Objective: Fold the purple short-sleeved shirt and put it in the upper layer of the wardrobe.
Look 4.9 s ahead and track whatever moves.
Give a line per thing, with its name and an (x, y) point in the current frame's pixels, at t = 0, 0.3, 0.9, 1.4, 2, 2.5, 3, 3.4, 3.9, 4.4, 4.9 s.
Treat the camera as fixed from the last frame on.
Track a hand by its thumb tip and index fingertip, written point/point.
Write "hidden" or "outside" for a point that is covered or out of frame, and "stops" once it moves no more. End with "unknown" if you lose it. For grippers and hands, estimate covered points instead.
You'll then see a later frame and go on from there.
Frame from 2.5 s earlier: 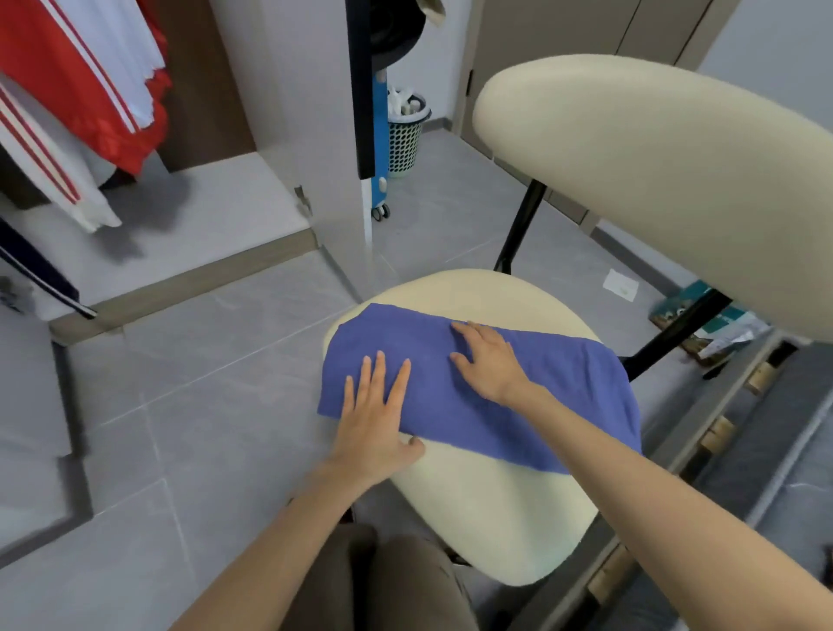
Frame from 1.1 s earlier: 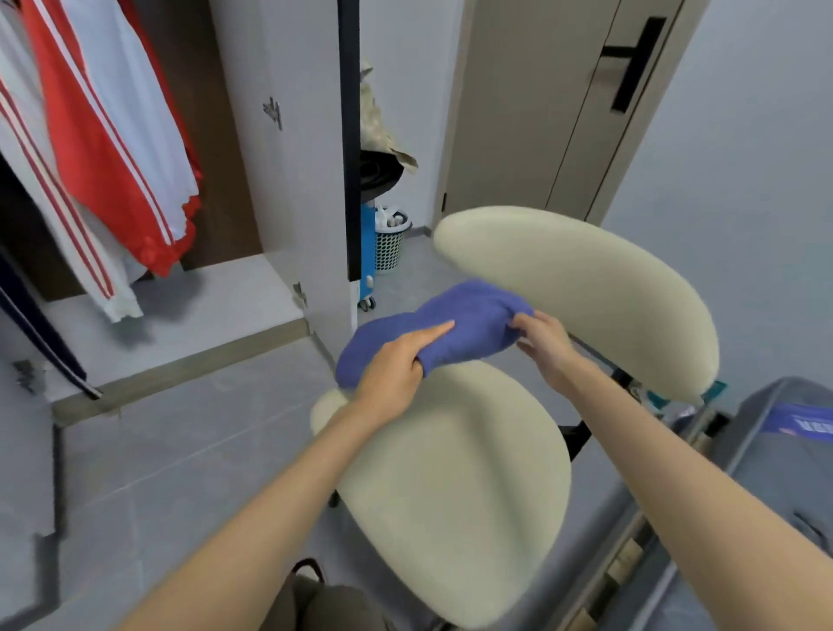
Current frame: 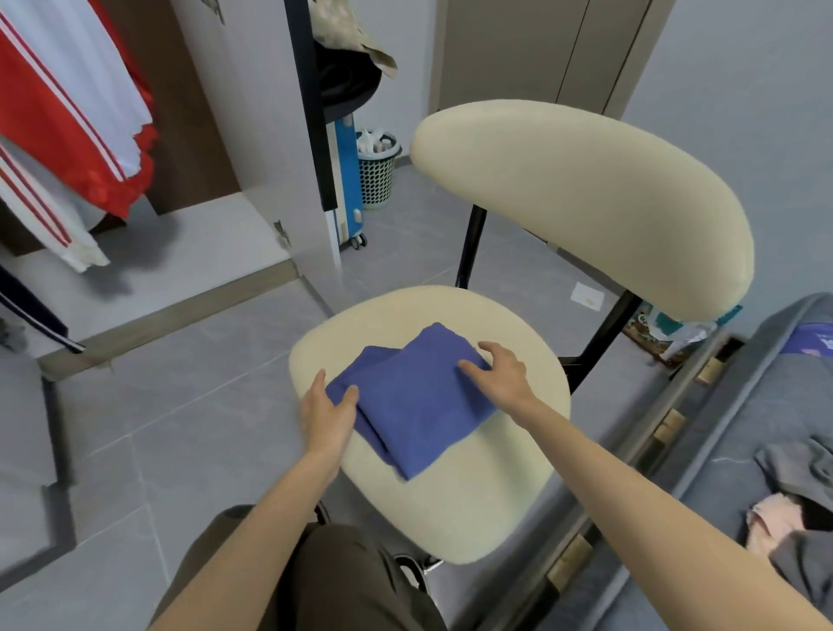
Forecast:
purple short-sleeved shirt: (416, 397) (420, 397) (390, 357) (131, 62) hidden hidden hidden outside outside outside hidden
left hand: (351, 385)/(325, 369) (398, 386)/(371, 382) (348, 321)/(359, 338) (44, 20)/(89, 80) unknown
right hand: (461, 361)/(479, 345) (455, 360)/(479, 367) (420, 323)/(418, 324) (214, 7)/(228, 39) unknown

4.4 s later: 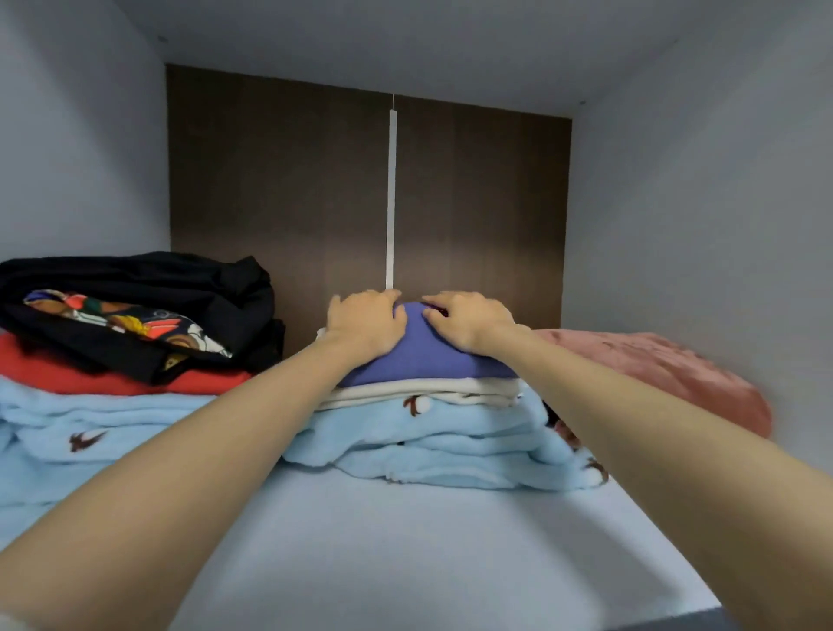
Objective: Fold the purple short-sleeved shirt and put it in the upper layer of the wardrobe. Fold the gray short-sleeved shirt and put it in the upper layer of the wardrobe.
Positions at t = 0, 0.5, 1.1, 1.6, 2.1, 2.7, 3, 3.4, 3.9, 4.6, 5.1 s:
purple short-sleeved shirt: (419, 349) (447, 351) stops
left hand: (401, 303)/(398, 289) (478, 367)/(475, 315) unknown
right hand: (426, 306)/(421, 295) (602, 376)/(569, 350) unknown

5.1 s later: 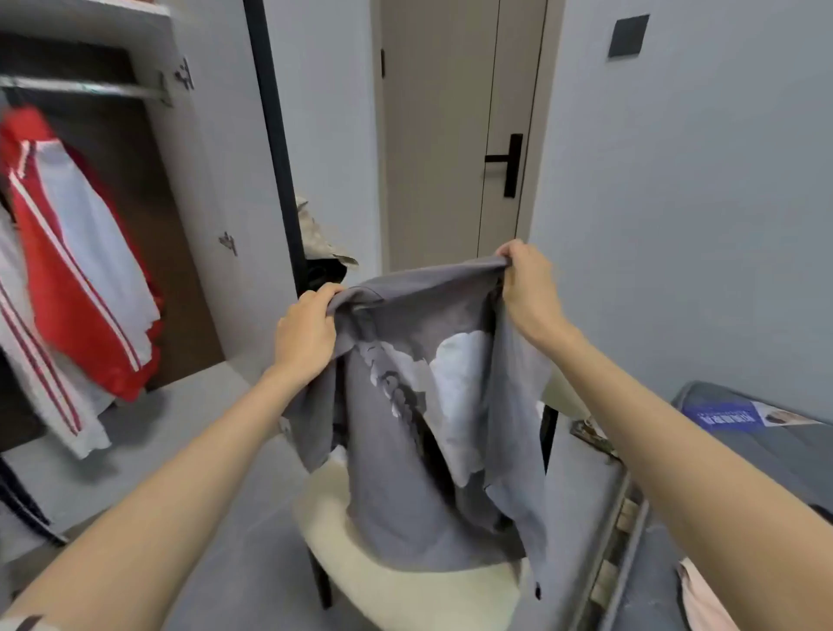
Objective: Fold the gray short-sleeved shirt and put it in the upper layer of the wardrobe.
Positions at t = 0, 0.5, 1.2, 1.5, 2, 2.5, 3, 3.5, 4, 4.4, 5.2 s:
gray printed short-sleeved shirt: (427, 416) (441, 440) (476, 516) (441, 535) (415, 535) (413, 538) (406, 524) (404, 527) (403, 561) (409, 560) (415, 577)
left hand: (324, 306)/(345, 287) (348, 364)/(365, 364) (324, 292)/(319, 285) (339, 369)/(339, 372) (374, 464)/(375, 431) outside/(381, 617) (342, 615)/(345, 620) (325, 589)/(326, 602) outside outside outside
right hand: (521, 270)/(500, 262) (566, 348)/(548, 346) (623, 280)/(606, 271) (499, 368)/(493, 371) (459, 476)/(449, 461) outside (445, 549)/(444, 555) (422, 593)/(416, 594) outside outside outside

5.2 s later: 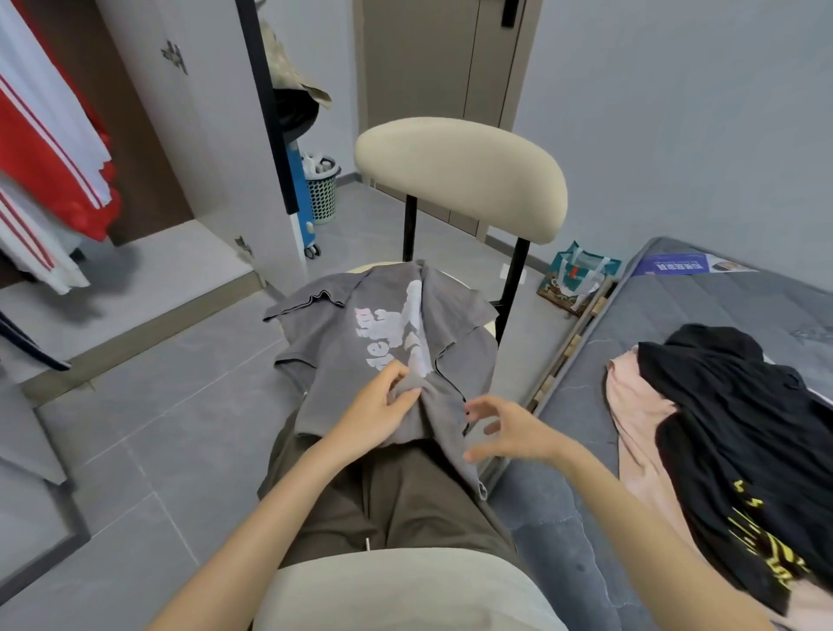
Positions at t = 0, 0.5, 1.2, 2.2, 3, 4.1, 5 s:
gray printed short-sleeved shirt: (391, 354) (391, 363) (382, 346) (372, 348) (374, 362) (370, 330) (382, 352)
left hand: (417, 388)/(412, 391) (382, 403)/(375, 408) (335, 401)/(346, 384) (261, 353)/(266, 361) (251, 352)/(240, 338) (288, 302)/(278, 273) (289, 326)/(275, 323)
right hand: (464, 460)/(462, 414) (460, 460)/(463, 452) (421, 336)/(414, 338) (294, 436)/(293, 426) (332, 345)/(323, 348) (342, 255)/(335, 254) (367, 292)/(371, 287)

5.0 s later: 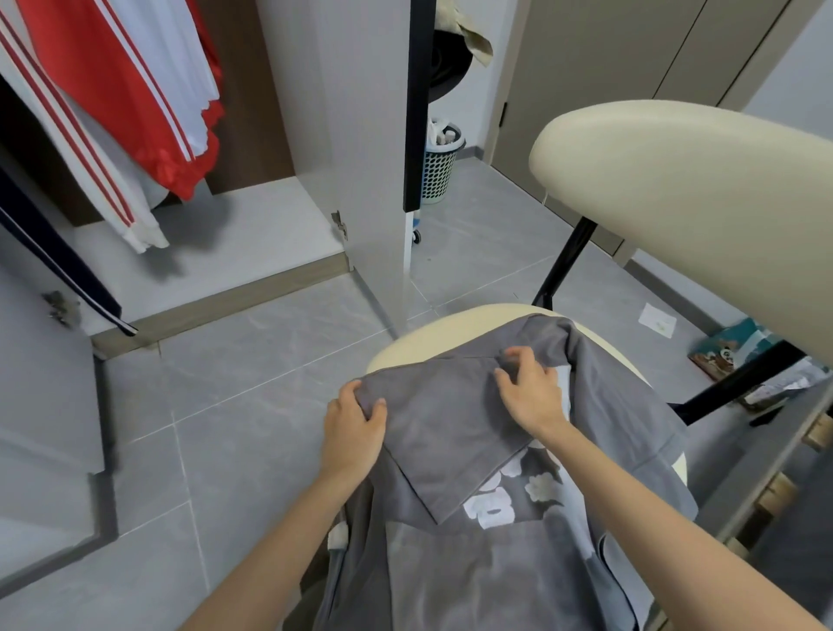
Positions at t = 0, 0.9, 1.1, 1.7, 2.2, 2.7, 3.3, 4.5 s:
gray printed short-sleeved shirt: (508, 481) (503, 474) (506, 497) (504, 577) (500, 530) (513, 480) (513, 460) (700, 260)
left hand: (379, 399)/(359, 383) (375, 390)/(363, 353) (386, 419)/(377, 379) (281, 549)/(279, 503) (303, 508)/(296, 471) (390, 399)/(342, 376) (376, 391)/(339, 358) outside
right hand: (499, 368)/(505, 357) (500, 375)/(482, 359) (499, 436)/(479, 421) outside outside (470, 570)/(449, 565) (475, 585)/(463, 505) outside

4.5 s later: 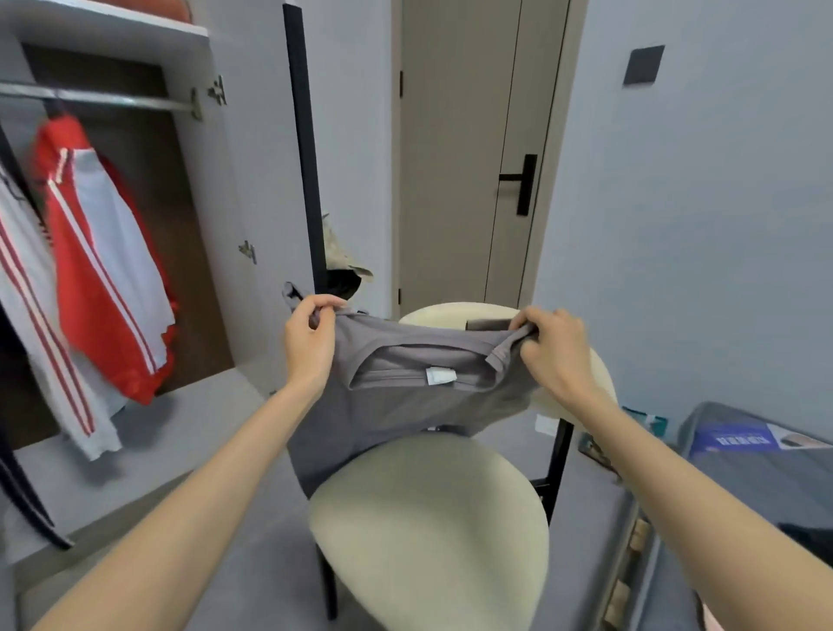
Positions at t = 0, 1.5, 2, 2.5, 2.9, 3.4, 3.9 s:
gray printed short-sleeved shirt: (410, 384) (425, 522) (429, 526) (426, 522) (423, 522) stops
left hand: (325, 309)/(343, 304) (378, 534)/(371, 504) (432, 535)/(422, 507) (355, 520)/(311, 506) (327, 521)/(313, 517) (352, 536)/(335, 497) (409, 595)/(387, 541)
right hand: (538, 342)/(513, 332) (511, 543)/(536, 519) (555, 541)/(557, 550) (463, 525)/(457, 506) (416, 509)/(414, 497) (423, 530)/(410, 503) (461, 605)/(457, 547)

